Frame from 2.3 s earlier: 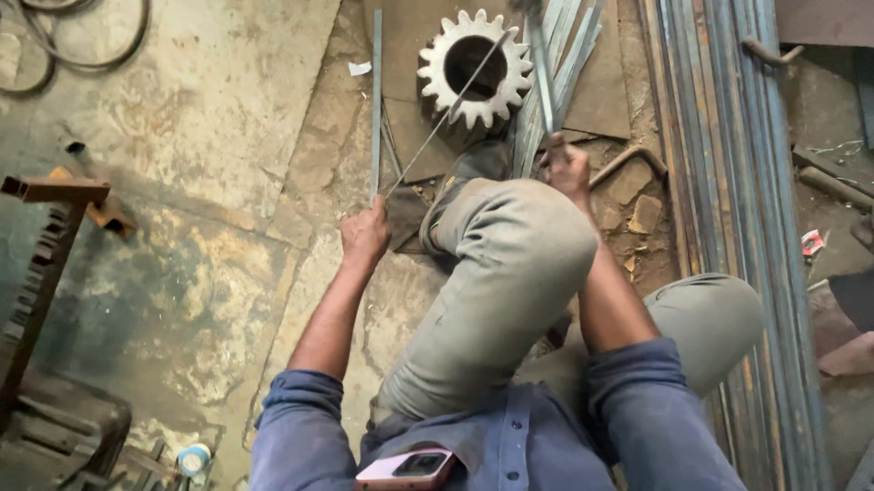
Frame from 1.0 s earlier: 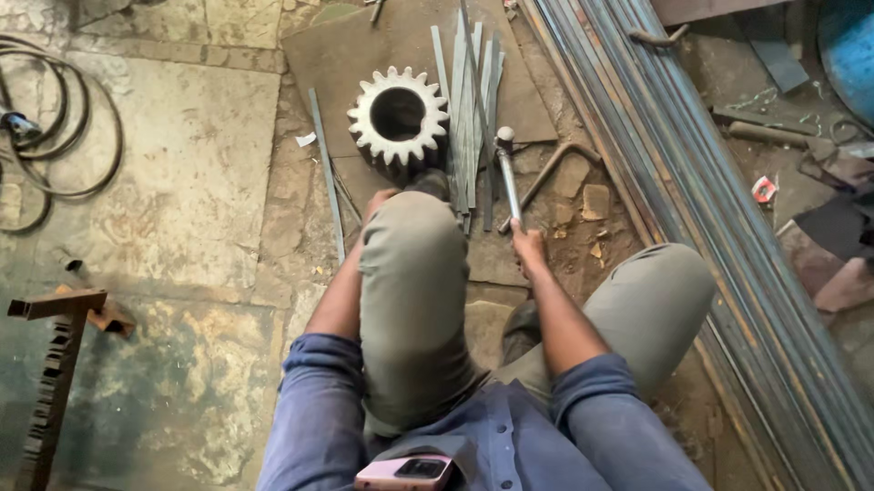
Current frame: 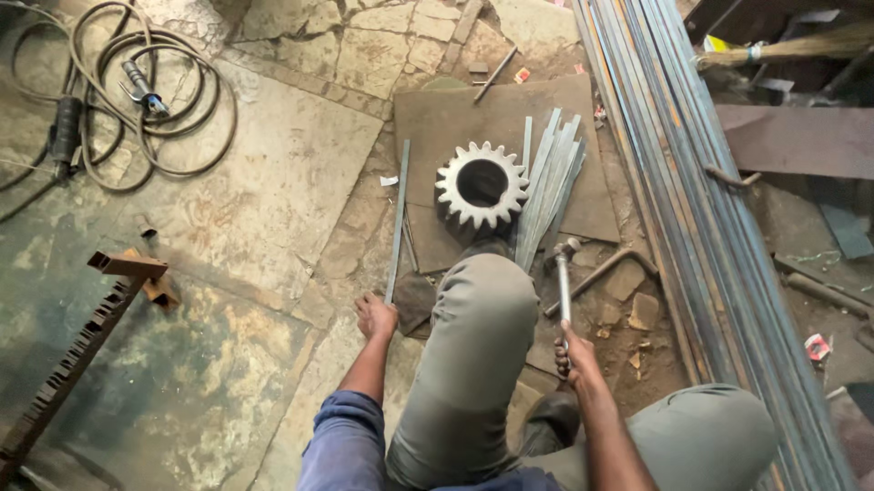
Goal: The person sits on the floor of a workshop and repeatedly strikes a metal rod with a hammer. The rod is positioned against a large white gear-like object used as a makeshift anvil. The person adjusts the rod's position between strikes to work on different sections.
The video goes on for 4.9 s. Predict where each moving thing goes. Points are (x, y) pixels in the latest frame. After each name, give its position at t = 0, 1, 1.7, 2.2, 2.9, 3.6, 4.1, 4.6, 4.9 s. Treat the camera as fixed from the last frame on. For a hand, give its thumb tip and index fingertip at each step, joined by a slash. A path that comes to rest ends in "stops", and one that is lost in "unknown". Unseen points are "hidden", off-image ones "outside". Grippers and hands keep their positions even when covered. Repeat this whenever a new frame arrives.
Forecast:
ball-peen hammer with steel handle: (564, 293) (579, 295) (577, 286) (580, 283) (575, 277) (572, 199) (557, 193) (545, 223) (548, 240)
thin flat metal strip: (399, 222) (433, 161) (497, 153) (505, 122) (498, 160) (491, 203) (489, 217) (495, 204) (524, 164)
left hand: (392, 301)/(369, 292) (441, 243)/(430, 223) (483, 227)/(489, 230) (507, 160)/(521, 165) (491, 223)/(500, 238) (454, 277)/(457, 297) (445, 302)/(448, 325) (470, 261)/(480, 274) (524, 192)/(537, 202)
right hand: (564, 316)/(557, 340) (591, 325)/(594, 320) (587, 319)/(589, 315) (601, 322)/(590, 313) (581, 324)/(570, 324) (574, 253)/(559, 256) (564, 242)/(557, 249) (552, 275)/(547, 285) (561, 274)/(554, 285)

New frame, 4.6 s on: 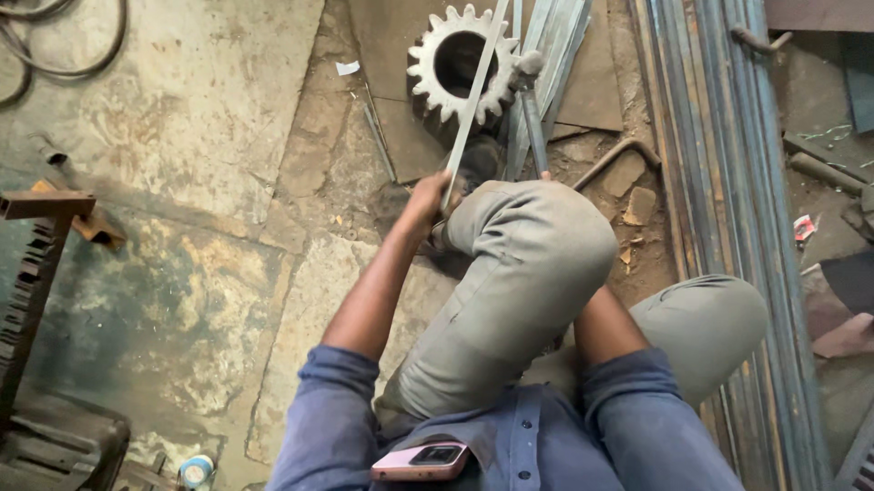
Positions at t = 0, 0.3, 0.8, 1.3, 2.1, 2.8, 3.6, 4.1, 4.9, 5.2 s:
ball-peen hammer with steel handle: (533, 120) (536, 141) (543, 135) (557, 103) (536, 142) (555, 103) (555, 76) (527, 126) (517, 99) (547, 79)
thin flat metal strip: (474, 100) (509, 44) (505, 56) (482, 84) (516, 26) (486, 76) (470, 124) (472, 115) (469, 118) (463, 124)
left hand: (447, 171)/(459, 186) (508, 84)/(525, 97) (497, 93)/(509, 103) (459, 153)/(461, 170) (522, 52)/(540, 74) (457, 160)/(459, 174) (427, 222)/(430, 233) (434, 214)/(439, 230) (431, 199)/(428, 210) (420, 218)/(419, 229)
right hand: (539, 182)/(534, 193) (550, 181)/(542, 193) (549, 212)/(540, 224) (558, 170)/(547, 184) (545, 191)/(536, 208) (561, 196)/(551, 215) (560, 138)/(548, 163) (541, 195)/(534, 217) (545, 157)/(535, 185) (558, 140)/(544, 170)

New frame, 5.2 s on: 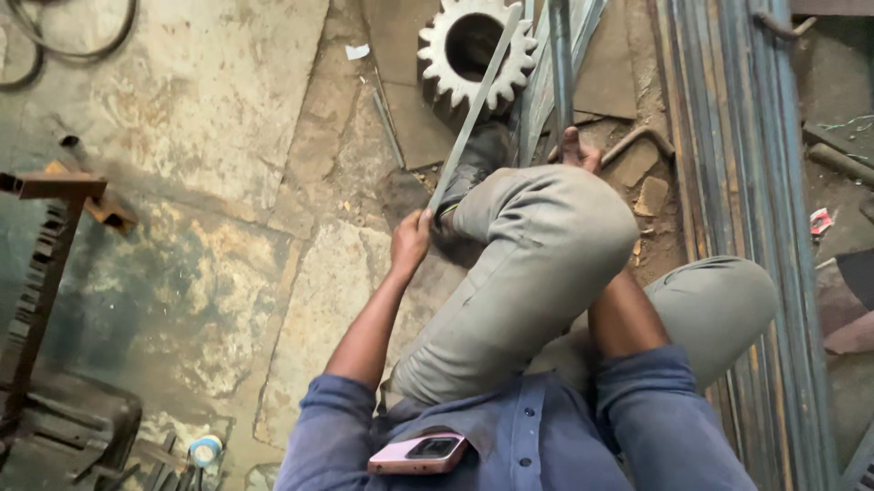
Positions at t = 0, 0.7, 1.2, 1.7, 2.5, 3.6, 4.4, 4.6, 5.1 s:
ball-peen hammer with steel handle: (561, 68) (541, 106) (543, 130) (542, 135) (541, 112) (538, 87) (577, 86) (530, 89) (539, 113)
thin flat metal strip: (474, 113) (474, 93) (520, 11) (512, 20) (491, 72) (495, 74) (503, 67) (496, 73) (514, 26)
left hand: (428, 209)/(426, 220) (440, 191)/(440, 203) (518, 36)/(538, 46) (509, 46)/(533, 52) (476, 143)/(474, 168) (467, 146)/(467, 154) (470, 133)/(474, 164) (468, 136)/(471, 166) (502, 77)/(519, 86)
right hand: (571, 132)/(556, 163) (538, 174)/(535, 200) (556, 181)/(549, 207) (554, 179)/(549, 207) (548, 196)/(545, 223) (548, 153)/(544, 183) (570, 186)/(563, 216) (556, 150)/(551, 181) (543, 171)/(542, 202)

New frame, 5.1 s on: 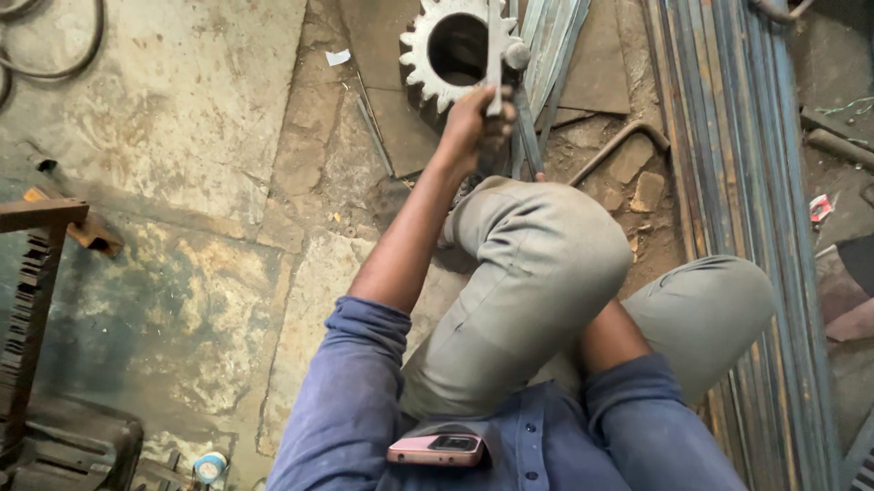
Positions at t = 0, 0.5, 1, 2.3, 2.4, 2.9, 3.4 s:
ball-peen hammer with steel handle: (526, 123) (528, 139) (527, 137) (552, 47) (508, 78) (529, 130) (522, 94)
thin flat metal strip: (494, 38) (520, 14) (516, 9) (462, 86) (453, 100) (361, 162) (338, 201)
left hand: (486, 90)/(504, 98) (512, 16)/(536, 32) (517, 25)/(544, 51) (425, 179)/(428, 202) (423, 185)/(428, 208) (361, 224)/(367, 232) (360, 262)/(379, 259)
right hand: (533, 182)/(534, 212) (534, 180)/(536, 212) (534, 181)/(534, 213) (560, 122)/(549, 151) (541, 131)/(537, 158) (548, 165)/(548, 196) (513, 134)/(522, 146)

